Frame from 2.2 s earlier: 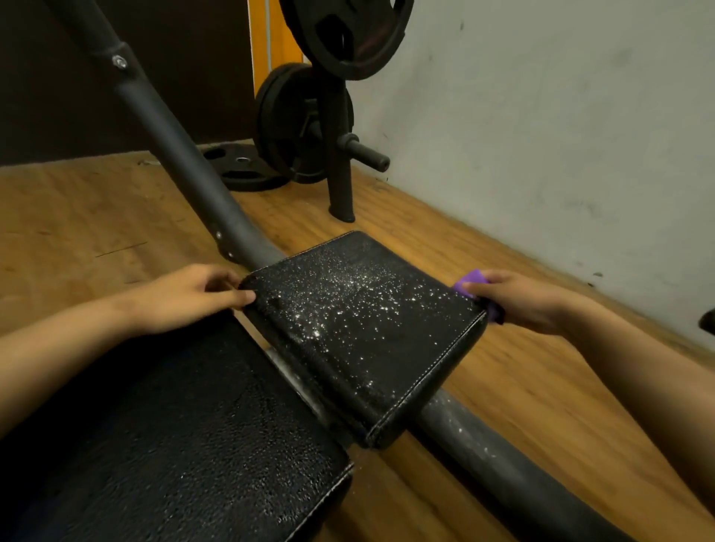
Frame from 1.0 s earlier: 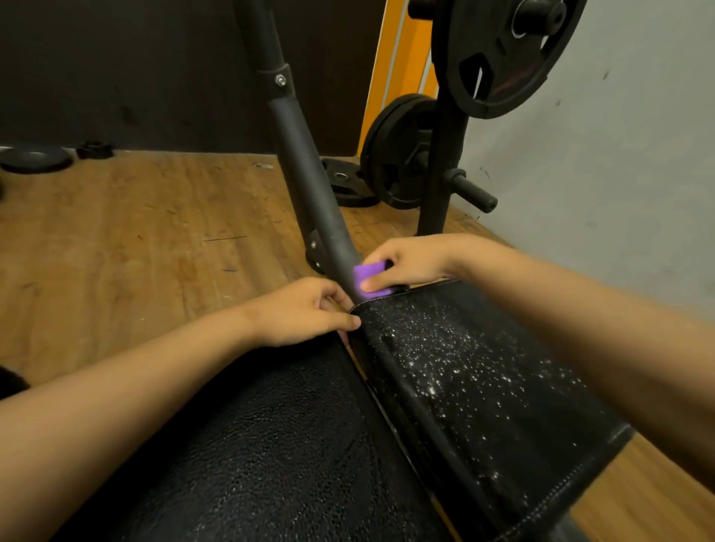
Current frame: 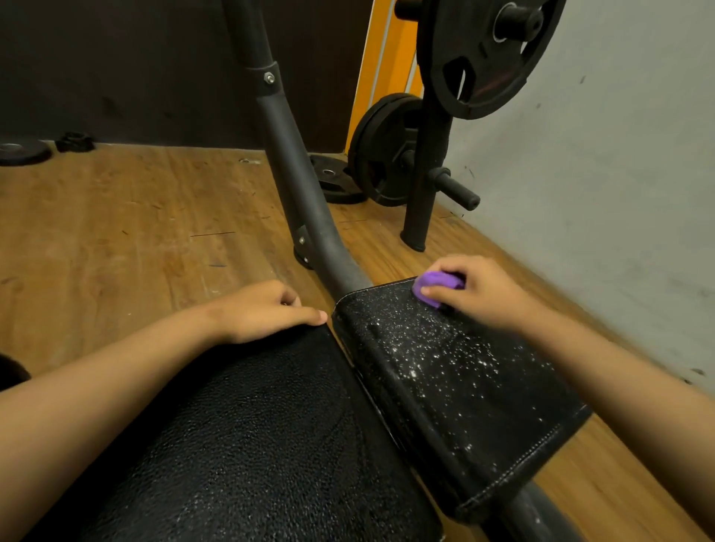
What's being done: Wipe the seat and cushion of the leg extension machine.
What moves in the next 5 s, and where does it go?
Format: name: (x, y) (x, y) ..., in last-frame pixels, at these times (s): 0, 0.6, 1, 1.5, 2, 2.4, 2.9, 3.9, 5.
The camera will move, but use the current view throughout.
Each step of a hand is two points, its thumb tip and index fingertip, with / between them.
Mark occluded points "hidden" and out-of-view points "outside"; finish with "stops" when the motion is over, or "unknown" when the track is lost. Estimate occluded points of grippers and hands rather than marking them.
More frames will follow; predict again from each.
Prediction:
purple cleaning cloth: (437, 287) (412, 297) (381, 307) (336, 288) (362, 342) (353, 319) (407, 315) (434, 331) (492, 474)
left hand: (331, 312)/(299, 327) (332, 310)/(302, 327) (330, 306)/(308, 331) (311, 297)/(303, 320) (323, 306)/(305, 330) (329, 311)/(298, 329) (336, 309)/(306, 328) (340, 314)/(305, 328) (342, 312)/(310, 327)
right hand: (424, 293)/(420, 292) (397, 300)/(397, 298) (366, 311)/(365, 307) (316, 288)/(335, 292) (343, 335)/(362, 342) (336, 310)/(349, 314) (395, 311)/(404, 312) (417, 333)/(420, 329) (467, 474)/(458, 451)

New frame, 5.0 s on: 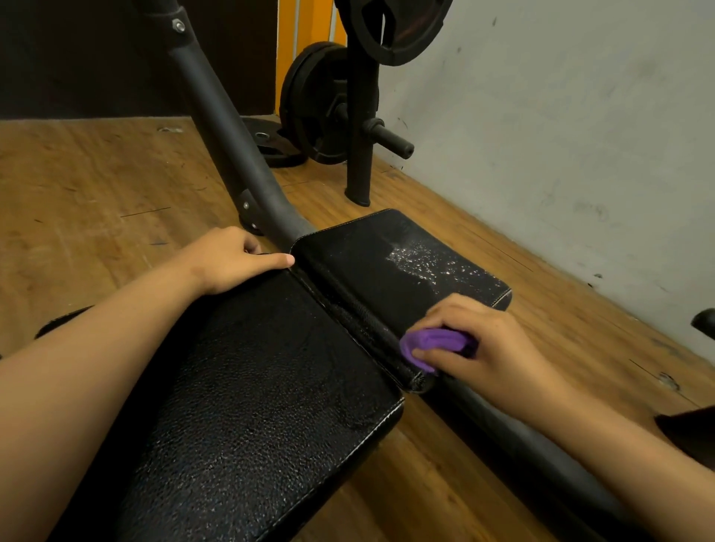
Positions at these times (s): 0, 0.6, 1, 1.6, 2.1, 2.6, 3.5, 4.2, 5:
purple cleaning cloth: (433, 348) (451, 340) (507, 268) (458, 298) (442, 276) (457, 239) (406, 229) (410, 210) (395, 210)
left hand: (297, 253)/(269, 273) (363, 266)/(346, 247) (417, 326)/(391, 301) (419, 329)/(391, 303) (420, 328)/(393, 302) (420, 328)/(394, 300) (404, 295)/(371, 253) (405, 293)/(372, 247) (406, 291)/(371, 243)
right hand: (415, 352)/(407, 338) (435, 340)/(427, 333) (494, 267)/(503, 277) (447, 299)/(453, 306) (432, 279)/(433, 280) (450, 238)/(455, 240) (397, 230)/(399, 233) (402, 208)/(406, 209) (385, 212)/(388, 215)

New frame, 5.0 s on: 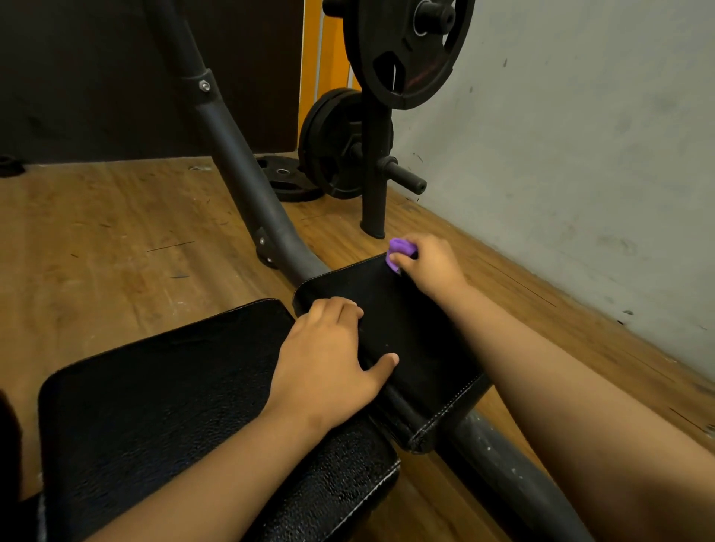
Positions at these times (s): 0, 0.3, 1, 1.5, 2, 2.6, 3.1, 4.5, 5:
purple cleaning cloth: (400, 253) (354, 282) (460, 406) (410, 434) (378, 398) (310, 318) (399, 380) (301, 346) (291, 399)
left hand: (404, 343)/(371, 291) (393, 340)/(361, 289) (303, 409)/(311, 368) (202, 459)/(196, 413) (206, 461)/(195, 419) (203, 466)/(197, 428) (197, 462)/(192, 426) (201, 468)/(194, 442) (198, 461)/(194, 425)
right hand: (391, 254)/(393, 257) (342, 287)/(344, 285) (443, 409)/(438, 404) (396, 423)/(410, 438) (373, 386)/(372, 392) (303, 314)/(303, 310) (384, 370)/(393, 370) (283, 347)/(278, 332) (277, 400)/(272, 383)

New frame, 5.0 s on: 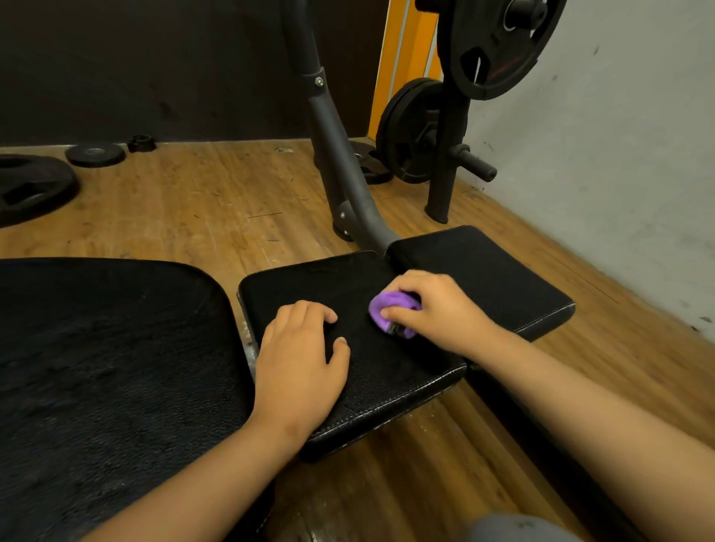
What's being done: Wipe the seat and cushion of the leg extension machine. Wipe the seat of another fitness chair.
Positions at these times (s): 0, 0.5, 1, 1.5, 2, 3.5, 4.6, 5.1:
purple cleaning cloth: (393, 312) (294, 273) (436, 270) (391, 358) (317, 286) (422, 250) hidden hidden
left hand: (343, 332)/(339, 313) (328, 326)/(295, 290) (326, 317)/(308, 282) (299, 422)/(301, 394) (303, 423)/(296, 394) (287, 250)/(293, 244) unknown
right hand: (385, 311)/(380, 301) (286, 272)/(287, 266) (429, 261)/(430, 264) (379, 358)/(371, 341) (317, 288)/(317, 281) (421, 248)/(417, 247) unknown

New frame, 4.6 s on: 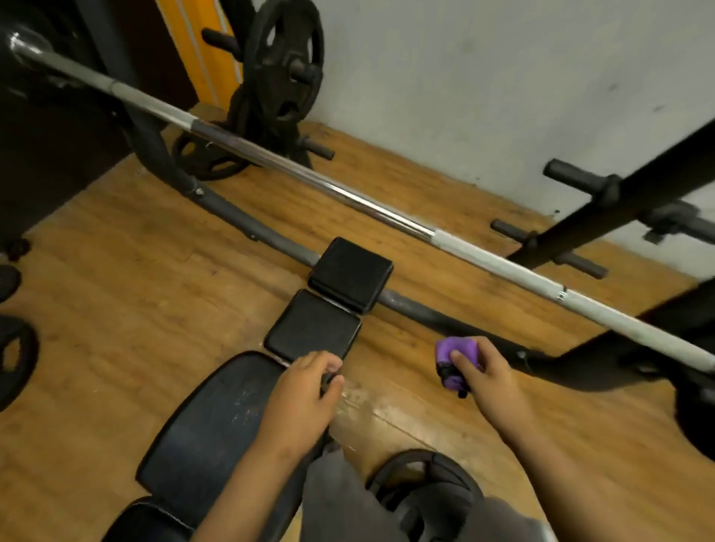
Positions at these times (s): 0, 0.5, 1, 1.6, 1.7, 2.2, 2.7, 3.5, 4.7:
purple cleaning cloth: (458, 362) outside outside outside outside outside outside outside outside
left hand: (342, 372)/(345, 362) outside outside outside outside outside outside outside outside
right hand: (454, 353)/(452, 355) outside outside outside outside outside outside outside outside

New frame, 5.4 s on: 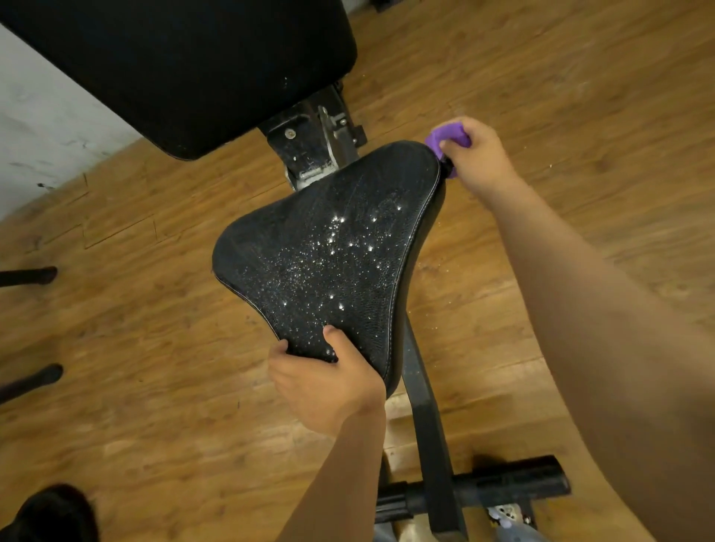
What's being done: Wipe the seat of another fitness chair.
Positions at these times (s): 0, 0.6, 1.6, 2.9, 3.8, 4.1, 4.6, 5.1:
purple cleaning cloth: (448, 143) (424, 303) (399, 415) (318, 431) (290, 388) (273, 347) (228, 305) (207, 265)
left hand: (324, 327)/(284, 341) (326, 326)/(288, 339) (320, 383)/(285, 360) (325, 432)/(316, 422) (294, 378)/(291, 372) (278, 342)/(276, 333) (233, 297)/(227, 296) (212, 258)/(212, 258)
right hand: (450, 151)/(435, 143) (415, 301)/(410, 296) (399, 404)/(399, 403) (379, 326)/(401, 311) (360, 299)/(406, 274) (366, 296)/(407, 275) (363, 301)/(404, 277) (362, 306)/(401, 277)

